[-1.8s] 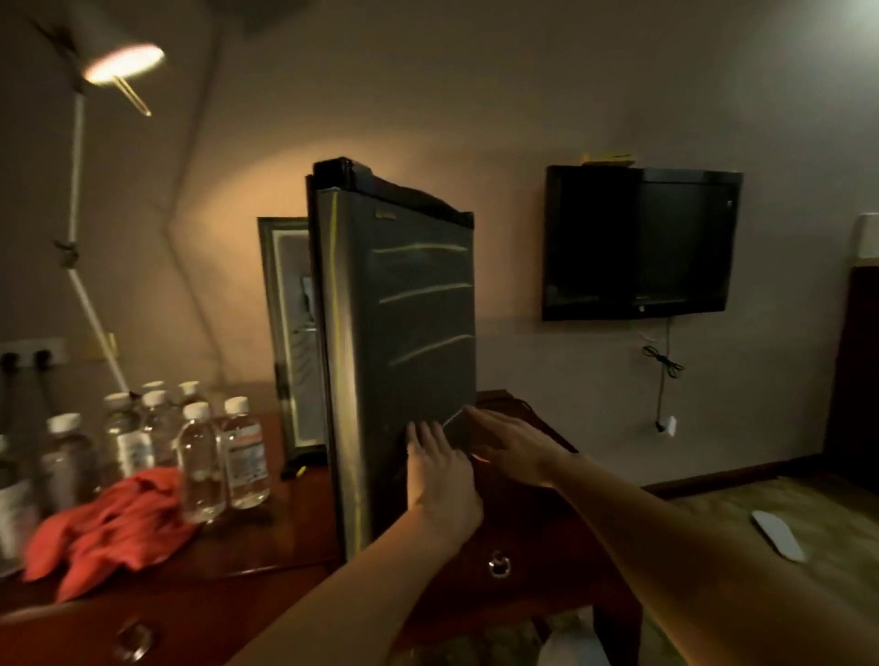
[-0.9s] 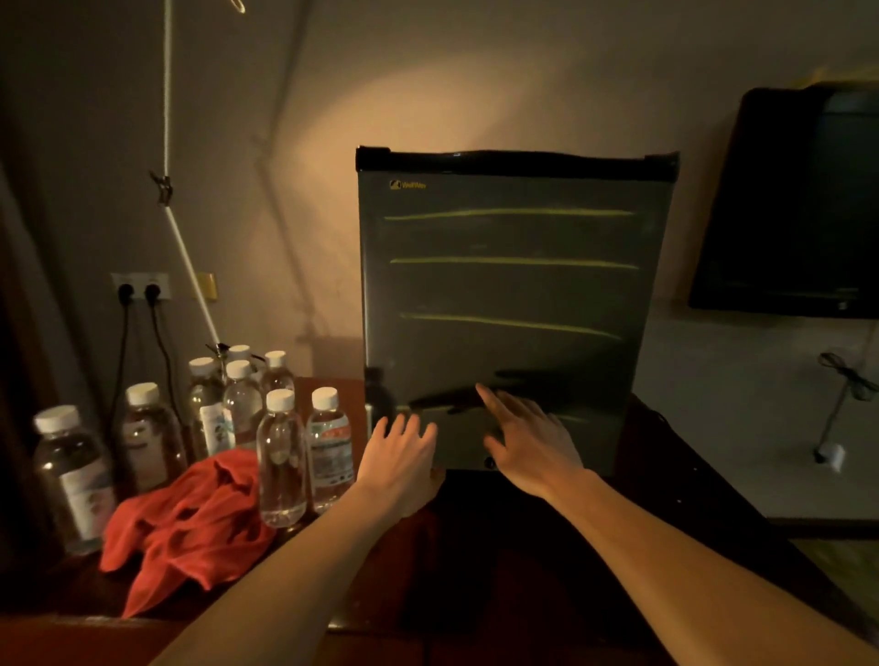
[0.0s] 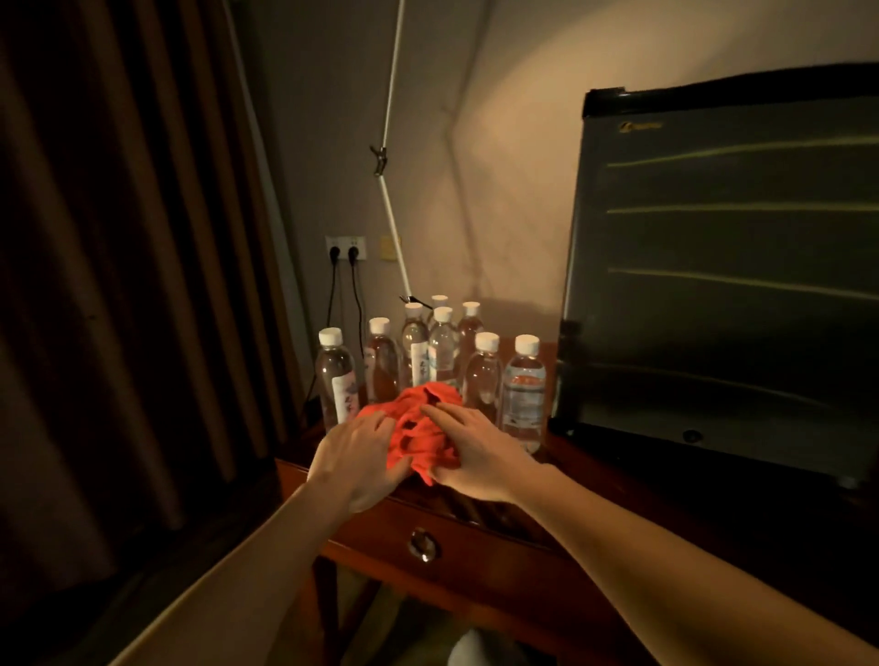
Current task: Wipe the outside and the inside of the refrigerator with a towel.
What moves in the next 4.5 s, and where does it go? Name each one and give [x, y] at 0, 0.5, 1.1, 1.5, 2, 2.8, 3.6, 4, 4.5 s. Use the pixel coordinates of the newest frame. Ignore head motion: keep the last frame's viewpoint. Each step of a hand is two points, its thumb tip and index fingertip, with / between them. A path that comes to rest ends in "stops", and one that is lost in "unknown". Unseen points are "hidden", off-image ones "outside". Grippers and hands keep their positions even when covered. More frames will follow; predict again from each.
red towel: [416, 428] [409, 430] [407, 394] [505, 380] [710, 425] [631, 400] [819, 433] [649, 388] [756, 410]
left hand: [416, 449]/[399, 426] [380, 444]/[369, 428] [372, 410]/[367, 406] [496, 406]/[475, 375] [659, 457]/[641, 404] [602, 444]/[588, 447] [654, 438]/[636, 387] [598, 444]/[583, 395] [665, 442]/[669, 392]
right hand: [424, 468]/[421, 396] [384, 466]/[379, 397] [396, 406]/[389, 363] [495, 397]/[489, 339] [718, 423]/[711, 375] [603, 421]/[581, 395] [777, 455]/[761, 396] [622, 395]/[601, 368] [790, 433]/[765, 377]

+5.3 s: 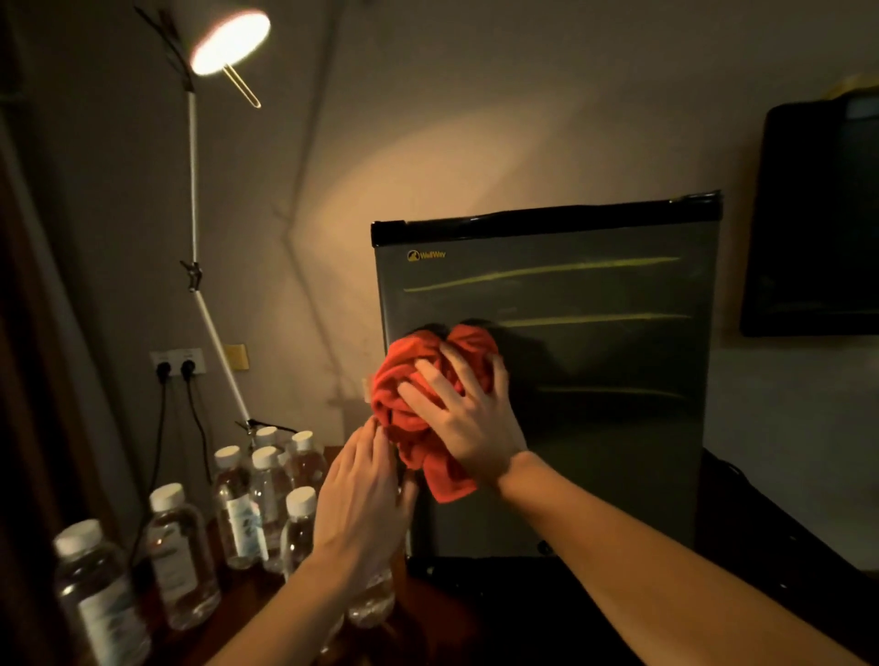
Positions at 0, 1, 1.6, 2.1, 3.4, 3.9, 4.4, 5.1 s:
red towel: [433, 405] [521, 425] [489, 360] [525, 362] [584, 313] [508, 311] [582, 350] [655, 359]
left hand: [412, 475]/[385, 425] [482, 488]/[456, 433] [455, 460]/[443, 412] [471, 450]/[456, 395] [497, 436]/[484, 369] [494, 437]/[476, 378] [526, 466]/[513, 383] [627, 445]/[602, 390]
right hand: [424, 414]/[406, 387] [520, 429]/[512, 397] [480, 366]/[476, 322] [522, 368]/[525, 321] [591, 310]/[596, 260] [499, 305]/[486, 276] [590, 356]/[587, 305] [650, 379]/[643, 321]

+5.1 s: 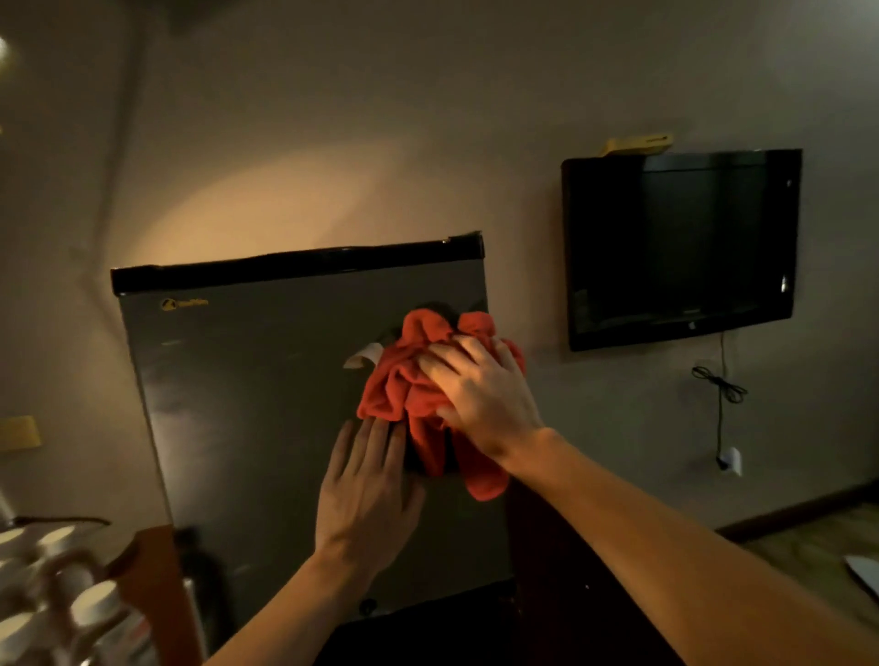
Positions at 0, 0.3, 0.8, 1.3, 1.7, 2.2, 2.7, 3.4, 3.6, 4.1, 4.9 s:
red towel: [437, 391] [532, 388] [642, 307] [697, 265] [610, 289] [529, 289] [490, 307] [478, 318] [486, 320] [468, 332] [460, 373]
left hand: [414, 483]/[395, 428] [512, 454]/[495, 395] [584, 394]/[531, 344] [618, 359]/[556, 317] [596, 342]/[542, 313] [541, 337]/[514, 339] [521, 344]/[489, 317] [527, 361]/[493, 333] [538, 381]/[498, 342] [532, 384]/[499, 359] [522, 394]/[487, 380]
right hand: [435, 411]/[422, 355] [537, 393]/[532, 346] [649, 309]/[625, 264] [704, 269]/[666, 227] [610, 282]/[579, 258] [540, 290]/[505, 277] [491, 310]/[470, 289] [486, 330]/[469, 306] [481, 318]/[471, 310] [468, 334]/[458, 321] [469, 376]/[454, 369]

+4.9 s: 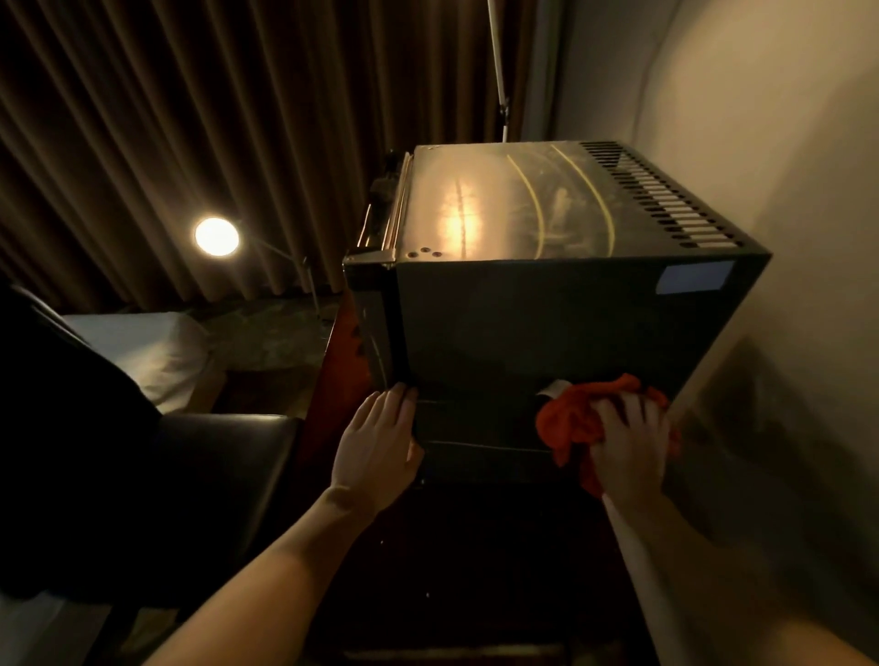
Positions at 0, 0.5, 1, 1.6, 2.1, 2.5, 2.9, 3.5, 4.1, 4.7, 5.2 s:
red towel: [593, 423] [421, 423] [570, 463] [422, 476] [515, 471] [415, 424] [399, 402] [379, 384] [380, 391] [331, 424] [324, 365]
left hand: [419, 443]/[410, 393] [380, 455]/[369, 400] [424, 463]/[417, 415] [396, 468]/[387, 433] [415, 485]/[409, 438] [356, 455]/[345, 408] [312, 406]/[314, 357] [302, 352]/[328, 306] [322, 356]/[339, 305] [294, 366]/[317, 306] [313, 364]/[334, 304]
right hand: [597, 439]/[601, 414] [430, 464]/[415, 421] [574, 491]/[567, 451] [404, 492]/[407, 460] [520, 472]/[513, 452] [421, 429]/[420, 392] [407, 400]/[420, 367] [388, 369]/[422, 344] [388, 362]/[435, 336] [339, 394]/[391, 359] [330, 345]/[359, 306]

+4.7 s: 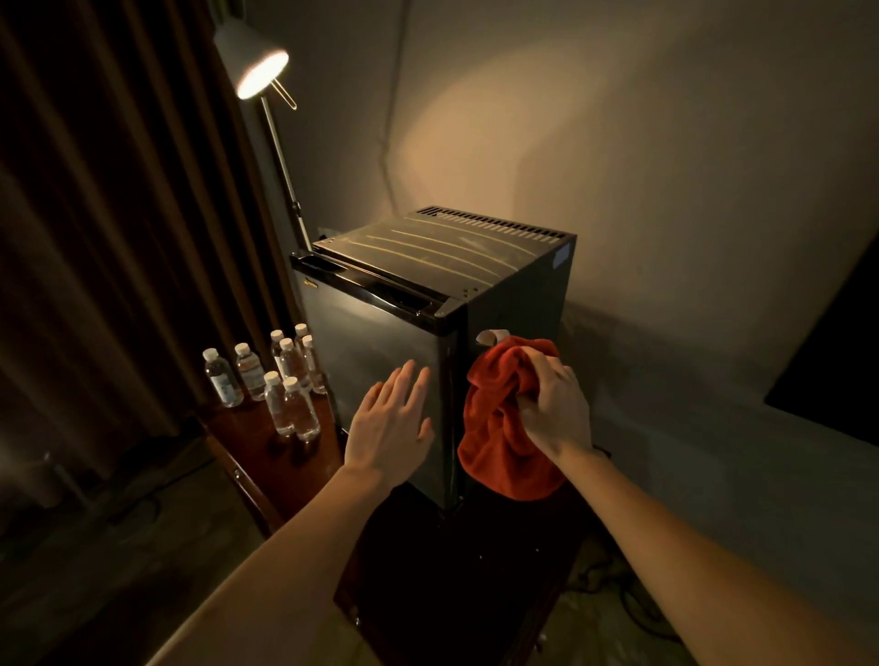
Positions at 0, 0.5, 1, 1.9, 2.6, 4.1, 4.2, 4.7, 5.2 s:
red towel: [508, 416] [460, 395] [461, 429] [470, 531] [444, 370] [472, 270] [473, 271] [457, 281] [478, 262]
left hand: [432, 415]/[424, 362] [429, 414]/[417, 361] [434, 438]/[424, 395] [424, 493]/[417, 447] [413, 376]/[408, 337] [432, 236]/[436, 230] [432, 244]/[436, 237] [421, 247]/[434, 238] [429, 231]/[443, 221]
right hand: [511, 387]/[517, 351] [467, 373]/[459, 342] [472, 420]/[455, 396] [464, 509]/[459, 494] [454, 359]/[457, 329] [455, 244]/[470, 239] [455, 252]/[475, 242] [448, 267]/[458, 242] [476, 251]/[486, 258]

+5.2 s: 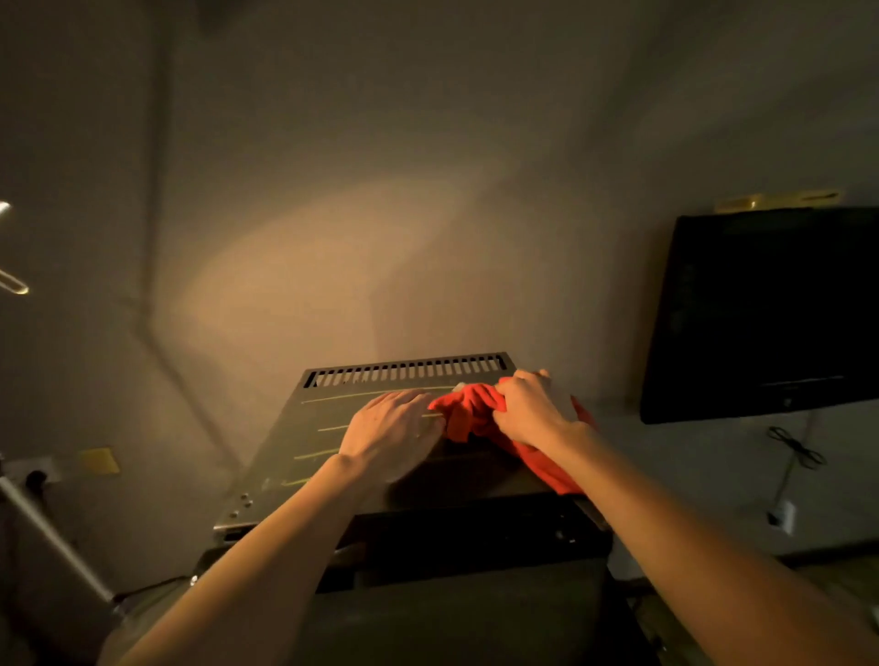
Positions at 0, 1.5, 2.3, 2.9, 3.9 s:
red towel: [501, 426] [429, 424] [395, 431] [316, 421] [300, 410]
left hand: [443, 417]/[437, 395] [351, 414]/[352, 384] [266, 446]/[279, 411] [249, 416]/[269, 387] [251, 411]/[251, 409]
right hand: [497, 415]/[503, 417] [400, 429]/[403, 398] [393, 432]/[407, 409] [283, 419]/[286, 393] [272, 412]/[273, 391]

